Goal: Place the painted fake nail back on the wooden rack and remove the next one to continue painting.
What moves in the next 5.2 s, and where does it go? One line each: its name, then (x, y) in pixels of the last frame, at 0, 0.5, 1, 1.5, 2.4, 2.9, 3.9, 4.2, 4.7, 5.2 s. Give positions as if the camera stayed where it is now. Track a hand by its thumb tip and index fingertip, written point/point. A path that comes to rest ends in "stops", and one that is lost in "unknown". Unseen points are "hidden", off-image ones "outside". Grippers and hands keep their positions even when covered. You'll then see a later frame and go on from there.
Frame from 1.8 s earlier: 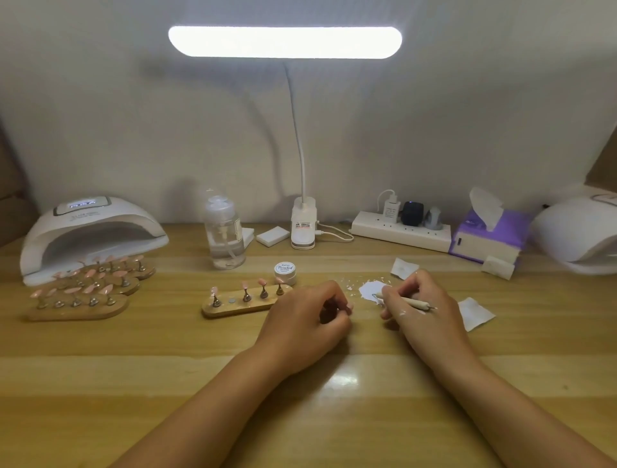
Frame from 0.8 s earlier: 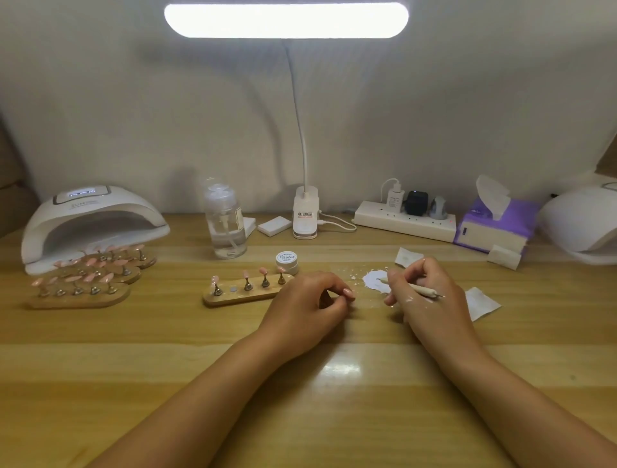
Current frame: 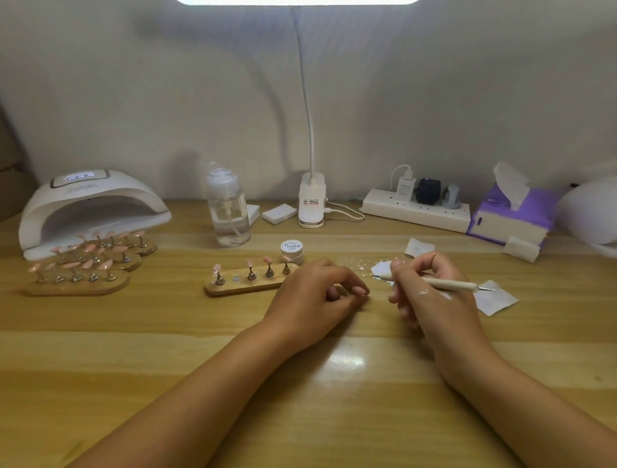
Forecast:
white dotting tool: (432, 283) (439, 278) (433, 273) (427, 284) (442, 284) (427, 286) (424, 286) (427, 286) (427, 286) (445, 281)
left hand: (363, 296)/(369, 289) (361, 291)/(375, 273) (358, 289)/(365, 289) (364, 294)/(367, 289) (359, 294)/(362, 291) stops
right hand: (394, 258)/(400, 273) (402, 246)/(408, 262) (412, 255)/(415, 265) (382, 253)/(388, 268) (388, 264)/(398, 277) (377, 274)/(389, 288) (374, 276)/(385, 288) (376, 273)/(389, 288) (377, 272)/(389, 288) (399, 244)/(413, 259)

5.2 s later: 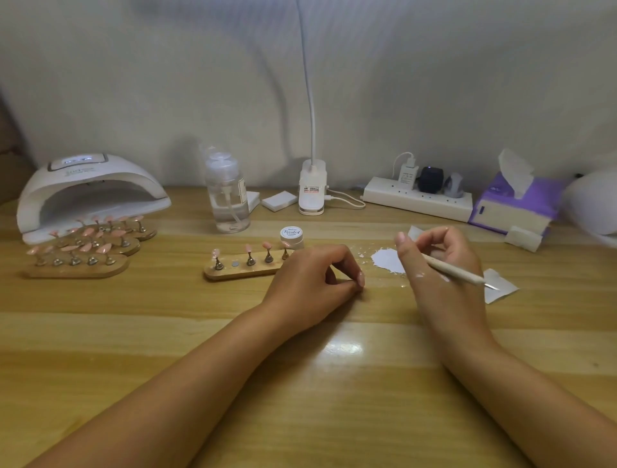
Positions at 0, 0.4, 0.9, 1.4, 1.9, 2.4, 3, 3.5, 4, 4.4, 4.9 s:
white dotting tool: (445, 267) (424, 268) (434, 256) (425, 275) (425, 276) (430, 275) (431, 275) (426, 276) (427, 276) (424, 277) (451, 273)
right hand: (400, 229)/(414, 245) (399, 253)/(409, 263) (409, 226)/(413, 232) (381, 263)/(397, 276) (380, 265)/(392, 274) (385, 260)/(396, 272) (378, 262)/(397, 276) (376, 269)/(392, 276) (379, 267)/(393, 277) (376, 269)/(388, 276) (404, 232)/(420, 247)

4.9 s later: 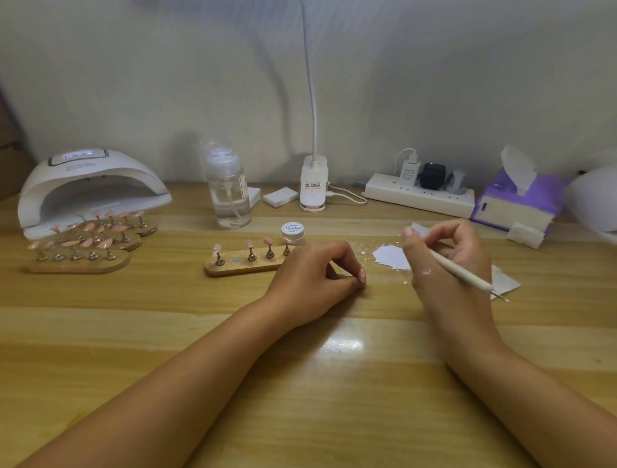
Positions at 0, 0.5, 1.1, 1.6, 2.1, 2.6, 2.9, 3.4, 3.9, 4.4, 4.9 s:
white dotting tool: (453, 268) (433, 261) (427, 268) (426, 269) (426, 269) (434, 266) (434, 270) (428, 272) stops
right hand: (406, 227)/(422, 242) (411, 242)/(421, 256) (389, 251)/(404, 266) (386, 257)/(402, 268) (387, 256)/(401, 268) (391, 226)/(393, 241) (381, 257)/(398, 269) (376, 265)/(391, 273) (377, 264)/(391, 273) (379, 260)/(386, 271) (378, 253)/(387, 268)

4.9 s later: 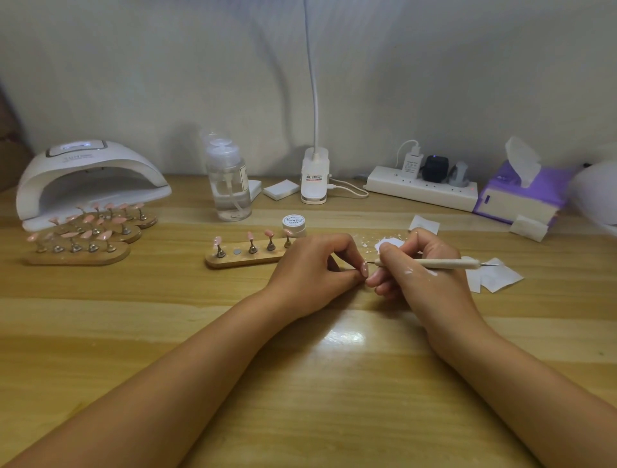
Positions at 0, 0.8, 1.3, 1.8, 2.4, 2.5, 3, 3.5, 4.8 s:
right hand: (380, 245)/(390, 260) (384, 259)/(400, 268) (378, 258)/(392, 269) (379, 259)/(392, 268) (376, 259)/(388, 267) (379, 259)/(393, 267) (381, 257)/(397, 266) (380, 257)/(392, 265) (381, 259)/(396, 268)

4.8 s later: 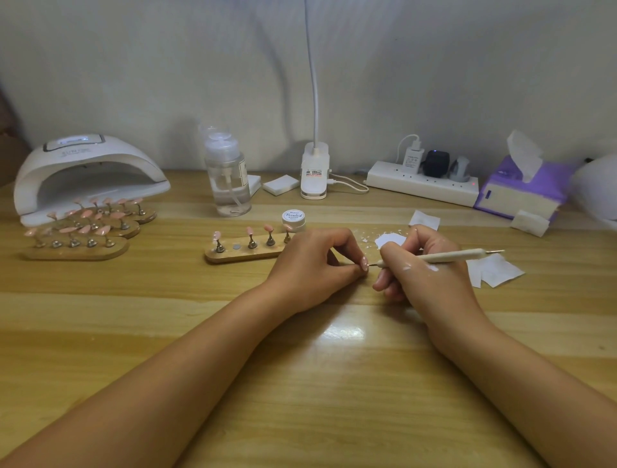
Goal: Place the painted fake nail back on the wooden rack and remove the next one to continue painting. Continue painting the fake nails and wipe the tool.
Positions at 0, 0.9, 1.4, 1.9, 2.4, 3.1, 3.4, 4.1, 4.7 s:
white dotting tool: (434, 258) (431, 258) (450, 259) (430, 265) (431, 265) (431, 265) (431, 264) (461, 251) (440, 251)
pink fake nail on metal stand: (364, 264) (364, 266) (365, 264) (298, 176) (235, 218) (235, 235) stops
pink fake nail on metal stand: (252, 238) (252, 238) (252, 238) (252, 238) (252, 238) (252, 238) (242, 234) (312, 216) (377, 248)
left hand: (365, 267)/(364, 266) (362, 268)/(365, 267) (370, 266)/(369, 264) (307, 184)/(301, 183) (247, 231)/(240, 224) (241, 241)/(237, 232) (257, 238)/(252, 227) (316, 230)/(325, 225) (376, 257)/(377, 253)
right hand: (381, 253)/(397, 262) (381, 241)/(393, 257) (410, 217)/(413, 236) (392, 227)/(402, 247) (384, 229)/(394, 253) (382, 231)/(390, 252) (383, 227)/(392, 247) (413, 209)/(419, 222) (408, 233)/(420, 247)

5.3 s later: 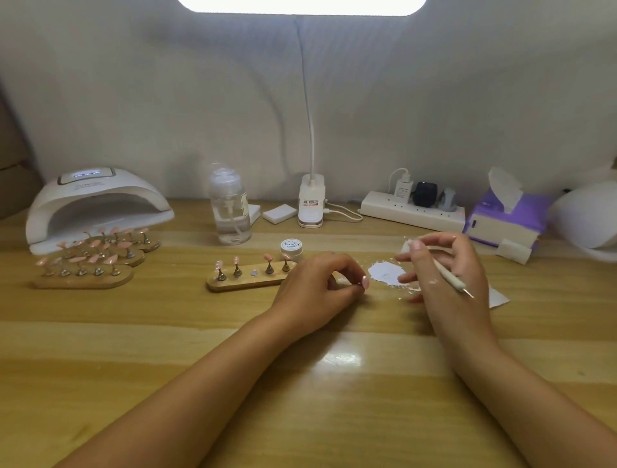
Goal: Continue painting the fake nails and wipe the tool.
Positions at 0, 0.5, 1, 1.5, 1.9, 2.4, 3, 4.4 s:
white dotting tool: (441, 269) (429, 281) (423, 283) (422, 283) (424, 283) (430, 282) (423, 284) (448, 268)
left hand: (366, 285)/(367, 282) (362, 290)/(363, 288) stops
right hand: (418, 235)/(419, 239) (380, 269)/(394, 281) (377, 271)/(387, 282) (377, 273)/(388, 286) (379, 272)/(388, 284) (385, 269)/(396, 282) (378, 278)/(389, 288) (416, 242)/(413, 264)

